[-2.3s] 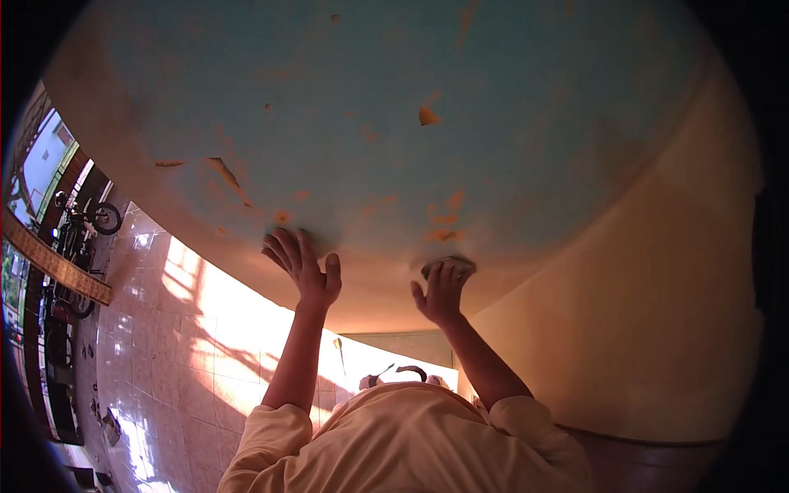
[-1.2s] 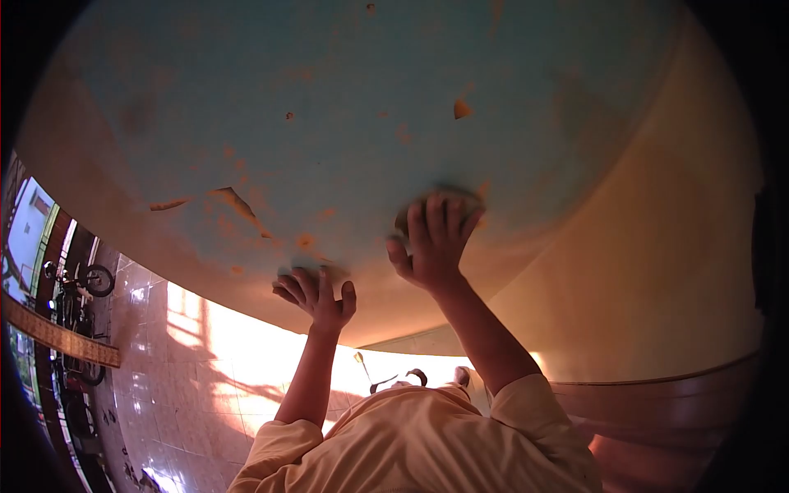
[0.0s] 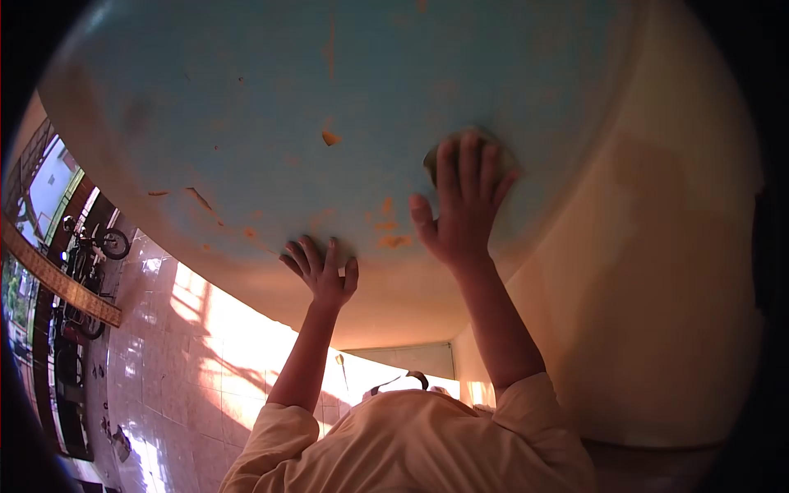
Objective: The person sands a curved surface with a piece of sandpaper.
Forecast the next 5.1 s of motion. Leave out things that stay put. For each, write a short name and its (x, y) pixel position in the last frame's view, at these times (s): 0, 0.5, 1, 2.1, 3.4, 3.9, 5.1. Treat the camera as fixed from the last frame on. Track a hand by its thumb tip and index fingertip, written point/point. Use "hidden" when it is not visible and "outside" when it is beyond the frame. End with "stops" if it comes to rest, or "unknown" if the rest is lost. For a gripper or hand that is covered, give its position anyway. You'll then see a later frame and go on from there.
piece of sandpaper: (472, 160) (421, 245) hidden hidden hidden hidden (198, 25)
left hand: (350, 258)/(332, 235) (348, 261)/(322, 236) (262, 100)/(237, 44) unknown
right hand: (410, 194)/(436, 149) (391, 270)/(393, 243) outside unknown

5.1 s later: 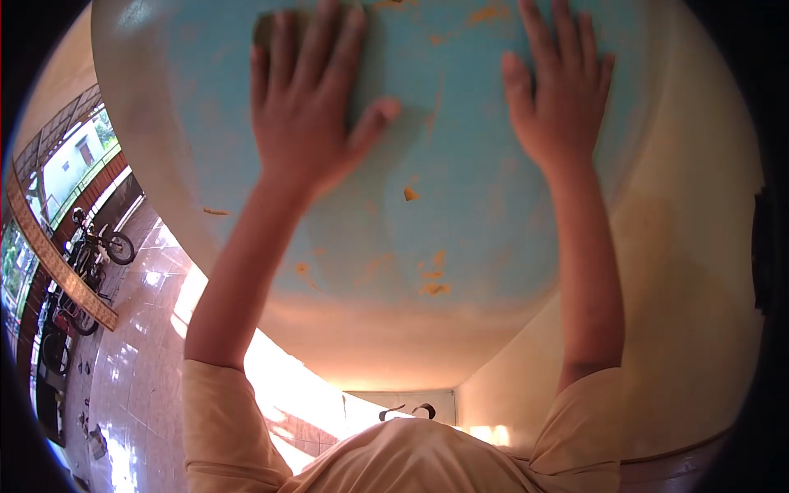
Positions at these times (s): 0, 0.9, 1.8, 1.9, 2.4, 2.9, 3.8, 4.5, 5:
piece of sandpaper: (306, 43) (355, 295) (307, 259) (290, 247) (256, 257) (307, 306) (329, 269) (232, 37) (486, 28)
left hand: (396, 99)/(355, 19) (388, 314)/(366, 284) (355, 284)/(320, 245) (346, 279)/(308, 239) (303, 279)/(262, 245) (349, 322)/(313, 297) (380, 291)/(344, 260) (296, 66)/(271, 8) (443, 86)/(474, 88)
right hand: (509, 58)/(531, 4) (473, 276)/(492, 247) (476, 286)/(496, 257) stops

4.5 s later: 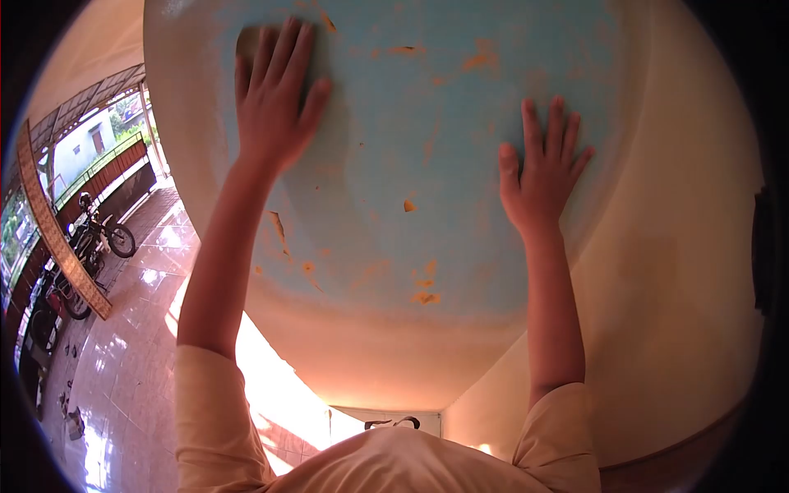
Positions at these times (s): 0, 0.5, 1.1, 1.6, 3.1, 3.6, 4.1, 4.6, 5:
piece of sandpaper: (275, 47) (478, 58) hidden hidden hidden hidden hidden hidden (630, 66)
left hand: (324, 80)/(309, 28) (442, 106)/(468, 108) outside unknown
right hand: (504, 145)/(525, 103) (431, 138)/(427, 69) outside outside outside outside outside unknown

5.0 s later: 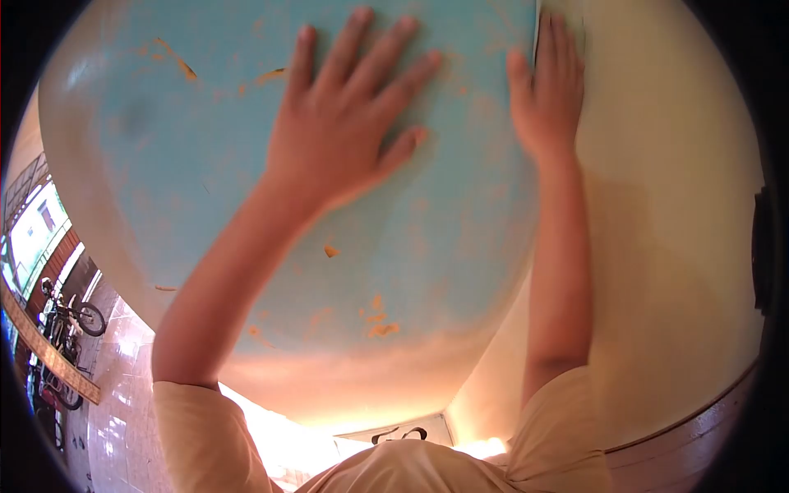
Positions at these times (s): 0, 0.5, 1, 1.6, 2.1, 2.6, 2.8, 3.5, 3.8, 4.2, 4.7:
piece of sandpaper: (558, 43) (531, 216) (487, 316) (458, 334) (476, 236) (439, 270) (405, 303) (388, 73) hidden hidden hidden
left hand: (413, 127)/(431, 55) (435, 261)/(462, 222) (422, 303)/(436, 278) (326, 335)/(320, 310) (292, 355)/(276, 332) (298, 361)/(286, 340) (302, 365)/(292, 345) (227, 256)/(198, 204) (147, 64)/(135, 11) outside (224, 9)/outside
right hand: (501, 56)/(541, 14) (480, 241)/(521, 200) (449, 339)/(475, 312) (421, 354)/(446, 328) (421, 278)/(464, 230) (385, 308)/(429, 264) (349, 335)/(378, 303) (342, 147)/(372, 67) outside outside unknown

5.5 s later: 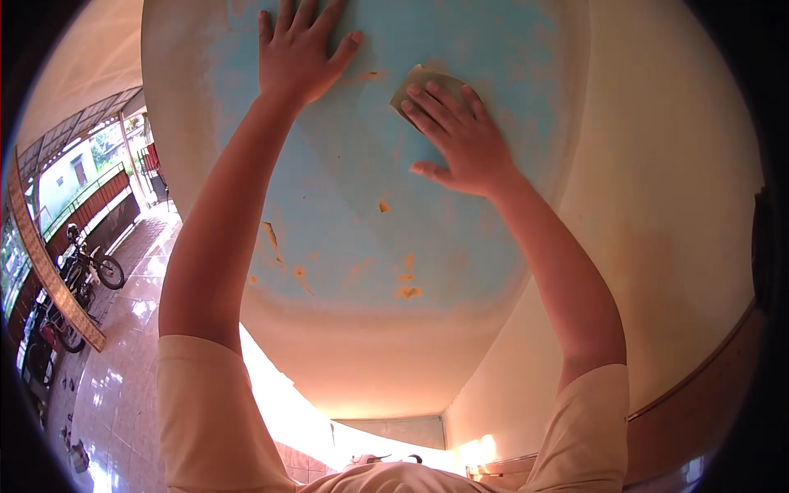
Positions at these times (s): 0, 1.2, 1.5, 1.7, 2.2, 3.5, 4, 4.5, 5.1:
piece of sandpaper: (428, 96) hidden hidden hidden hidden hidden (572, 14) (559, 155) (536, 147)
right hand: (414, 161)/(410, 100) outside outside outside outside outside (540, 18)/outside (516, 169)/(552, 140) (489, 172)/(527, 138)

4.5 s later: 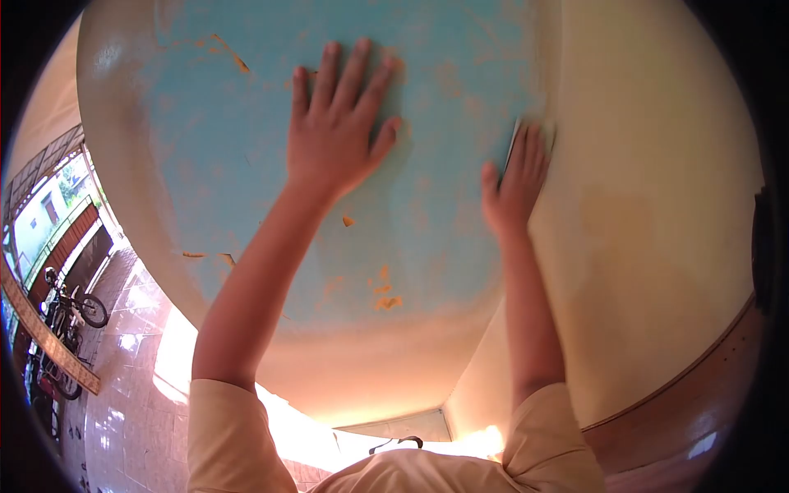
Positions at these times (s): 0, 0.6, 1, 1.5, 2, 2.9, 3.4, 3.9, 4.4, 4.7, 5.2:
piece of sandpaper: (530, 143) (505, 137) (415, 323) (407, 268) (361, 230) (417, 326) (437, 276) (469, 201) (485, 158) (424, 304) (449, 202)
right hand: (484, 163)/(521, 127) (456, 171)/(494, 129) (390, 349)/(399, 321) (367, 300)/(384, 265) (323, 280)/(335, 237) (380, 347)/(402, 325) (396, 301)/(418, 272) (428, 240)/(445, 204) (433, 203)/(462, 162) (390, 326)/(404, 305) (402, 239)/(425, 199)

